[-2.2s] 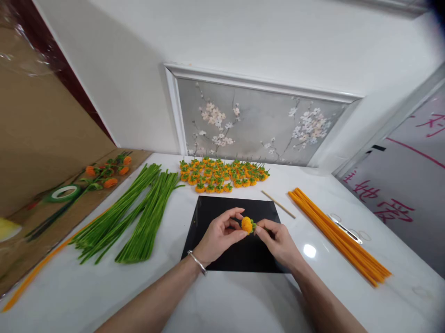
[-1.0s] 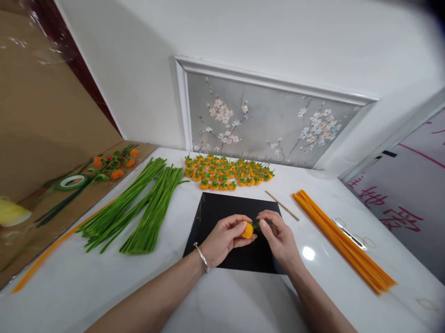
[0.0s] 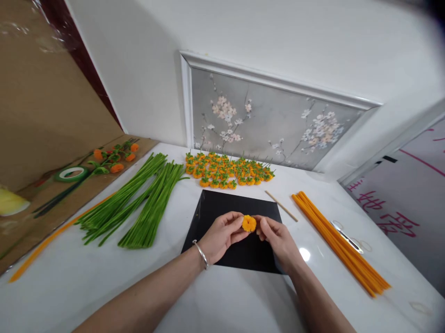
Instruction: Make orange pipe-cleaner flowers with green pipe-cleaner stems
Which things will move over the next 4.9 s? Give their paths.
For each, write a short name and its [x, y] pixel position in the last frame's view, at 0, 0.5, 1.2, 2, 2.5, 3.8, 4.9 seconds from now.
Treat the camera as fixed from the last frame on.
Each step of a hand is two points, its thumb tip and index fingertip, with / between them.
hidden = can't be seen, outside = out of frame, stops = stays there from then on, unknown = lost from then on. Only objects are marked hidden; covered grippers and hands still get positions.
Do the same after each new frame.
left hand: [246, 217]/[246, 219] [249, 223]/[248, 220] [253, 231]/[253, 216] [253, 233]/[254, 218] [248, 228]/[248, 215] [249, 231]/[248, 212] [249, 227]/[248, 213]
right hand: [261, 220]/[252, 220] [251, 230]/[251, 220] [255, 230]/[256, 216] [259, 226]/[257, 229] [260, 226]/[260, 219] [259, 227]/[257, 222] [257, 223]/[253, 226]

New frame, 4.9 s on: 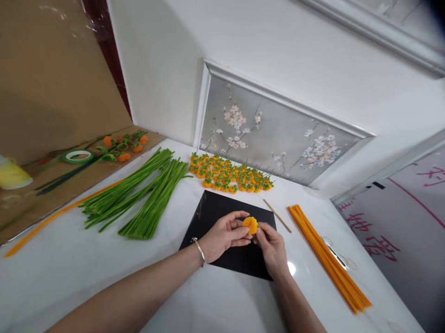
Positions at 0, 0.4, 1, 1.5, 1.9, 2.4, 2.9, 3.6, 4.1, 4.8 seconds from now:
orange pipe-cleaner flower with green stem: [250, 226] [243, 229] [255, 226] [246, 223] [247, 222] [249, 229] [249, 233] [250, 231] [246, 223] [232, 196]
left hand: [251, 229]/[249, 217] [246, 229]/[248, 223] [243, 217]/[251, 220] [248, 226]/[247, 219] [250, 230]/[246, 212] [253, 237]/[253, 223] [254, 241]/[255, 236] [253, 240]/[256, 228] [248, 231]/[251, 218] [233, 212]/[230, 203]
right hand: [256, 227]/[251, 229] [254, 231]/[249, 231] [257, 228]/[253, 227] [252, 229]/[249, 231] [252, 230]/[248, 235] [258, 234]/[254, 225] [256, 235]/[247, 235] [257, 233]/[253, 234] [254, 230]/[249, 227] [246, 192]/[242, 192]

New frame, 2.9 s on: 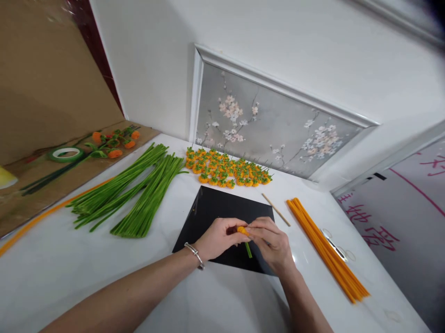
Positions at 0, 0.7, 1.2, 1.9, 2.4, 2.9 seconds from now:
orange pipe-cleaner flower with green stem: [243, 231] [245, 229] [241, 220] [229, 193] [199, 197] [187, 179]
left hand: [250, 238]/[251, 232] [249, 237]/[252, 224] [243, 228]/[247, 214] [229, 209]/[226, 200] [218, 197]/[217, 193] [214, 198]/[200, 191]
right hand: [252, 232]/[243, 232] [253, 230]/[249, 231] [251, 226]/[246, 223] [242, 187]/[238, 188] [216, 191]/[211, 195] [204, 173]/[200, 176]

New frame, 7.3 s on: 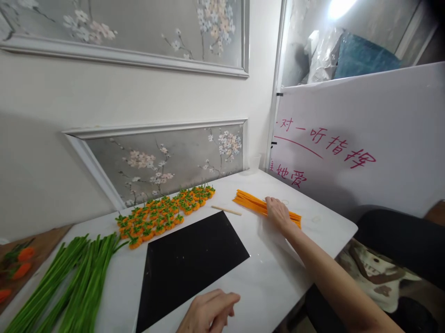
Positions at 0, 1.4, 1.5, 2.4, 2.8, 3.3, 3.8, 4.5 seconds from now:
orange pipe cleaner: hidden [238, 240] [248, 223] [237, 235] [215, 287] [210, 293] [173, 326] outside
orange pipe cleaner: hidden [238, 237] [248, 220] [236, 234] [217, 285] [211, 290] [203, 255] [242, 273]
left hand: [225, 306]/[242, 301] [236, 236]/[236, 237] [237, 239]/[236, 237] [196, 259]/[203, 255] [182, 259]/[191, 259] [187, 263]/[197, 268] [176, 262]/[182, 259] [183, 260]/[189, 262]

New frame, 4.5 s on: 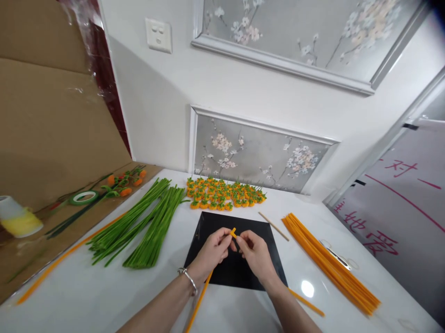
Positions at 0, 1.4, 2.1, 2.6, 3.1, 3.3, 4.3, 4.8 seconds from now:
orange pipe cleaner: [207, 281] [208, 281] [202, 290] [198, 295] stops
orange pipe cleaner: [288, 290] [282, 279] [286, 275] [286, 270] [284, 265] [283, 265] [283, 255] [279, 251]
left hand: [235, 235]/[236, 240] [239, 232]/[238, 248] [241, 243]/[240, 255] [239, 249]/[239, 259] [243, 239]/[243, 254] [241, 245]/[241, 254] [243, 249]/[241, 258] [241, 236]/[244, 259]
right hand: [238, 236]/[239, 244] [247, 243]/[234, 241] [249, 245]/[237, 235] [249, 246]/[239, 240] [250, 245]/[240, 247] [249, 244]/[240, 240] [248, 246]/[242, 247] [250, 247]/[241, 248]

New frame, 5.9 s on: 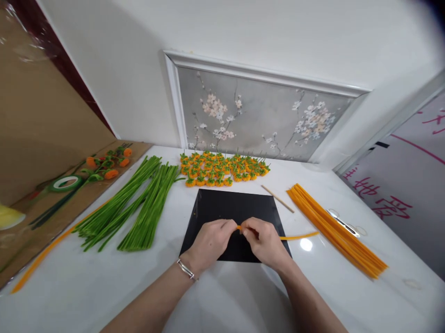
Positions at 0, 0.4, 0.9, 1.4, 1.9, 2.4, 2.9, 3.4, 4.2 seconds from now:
orange pipe cleaner: [198, 264] [191, 276] [190, 282] [187, 281] [194, 268] [189, 270] [199, 257] [199, 256] [189, 275]
orange pipe cleaner: [282, 239] [280, 229] [284, 243] [284, 235] [284, 240] [277, 219] [276, 229] [280, 228] [278, 225]
left hand: [233, 229]/[236, 238] [239, 226]/[230, 235] [231, 230]/[235, 240] [236, 227]/[235, 239] [229, 227]/[232, 237] [232, 214]/[240, 239] [232, 229]/[237, 237] [234, 229]/[237, 238] [234, 218]/[238, 230]
right hand: [247, 228]/[243, 236] [244, 227]/[235, 224] [245, 231]/[243, 238] [244, 226]/[235, 221] [243, 229]/[241, 240] [246, 225]/[239, 231] [243, 228]/[240, 237] [245, 228]/[239, 220] [244, 226]/[240, 231]

